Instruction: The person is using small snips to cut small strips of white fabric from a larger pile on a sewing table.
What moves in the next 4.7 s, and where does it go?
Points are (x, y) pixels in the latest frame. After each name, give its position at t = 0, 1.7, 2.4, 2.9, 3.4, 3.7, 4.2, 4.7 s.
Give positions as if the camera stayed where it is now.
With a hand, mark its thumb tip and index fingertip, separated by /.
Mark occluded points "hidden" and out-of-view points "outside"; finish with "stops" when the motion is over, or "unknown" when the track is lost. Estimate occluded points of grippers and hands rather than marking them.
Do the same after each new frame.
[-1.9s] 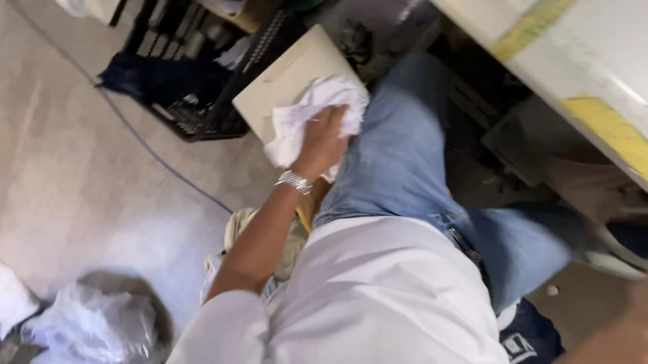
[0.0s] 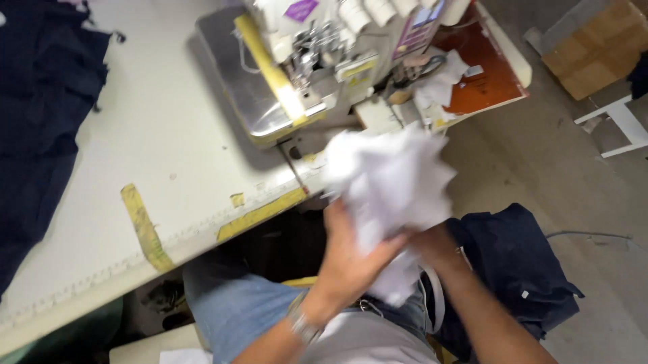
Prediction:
bundle of white fabric pieces: (390, 197) hidden hidden hidden (474, 67) stops
small white fabric strip: (185, 357) (185, 357) (185, 357) outside (299, 267) (438, 187) hidden hidden
navy T-shirt with white logo: (40, 121) (40, 121) (40, 121) (40, 121) (40, 121) (40, 121) (40, 121) outside
left hand: (397, 242)/(355, 195) (72, 247)/(24, 224) unknown

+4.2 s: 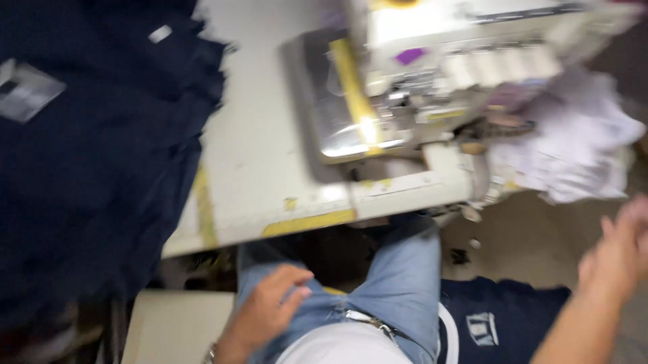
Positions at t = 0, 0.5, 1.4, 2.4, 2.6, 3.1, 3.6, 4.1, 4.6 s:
navy T-shirt with white logo: (91, 162) (61, 195) (150, 204) (314, 190) (321, 177) (287, 182) (304, 179) (295, 179) (295, 179)
small white fabric strip: hidden hidden hidden hidden hidden hidden outside (377, 260) (400, 231)
left hand: (307, 291)/(311, 278) (113, 146)/(124, 136) (191, 127)/(209, 112) (349, 73)/(348, 63) (321, 146)/(309, 104) (183, 178)/(177, 166) (244, 200)/(247, 195) (373, 248)/(377, 252) (372, 184)/(379, 171)
right hand: (628, 207)/(629, 202) (467, 249)/(460, 230) (329, 187)/(325, 180) (402, 160)/(405, 148) (397, 190)/(386, 179) (631, 174)/(611, 165) outside (382, 248)/(376, 237) (399, 183)/(394, 180)

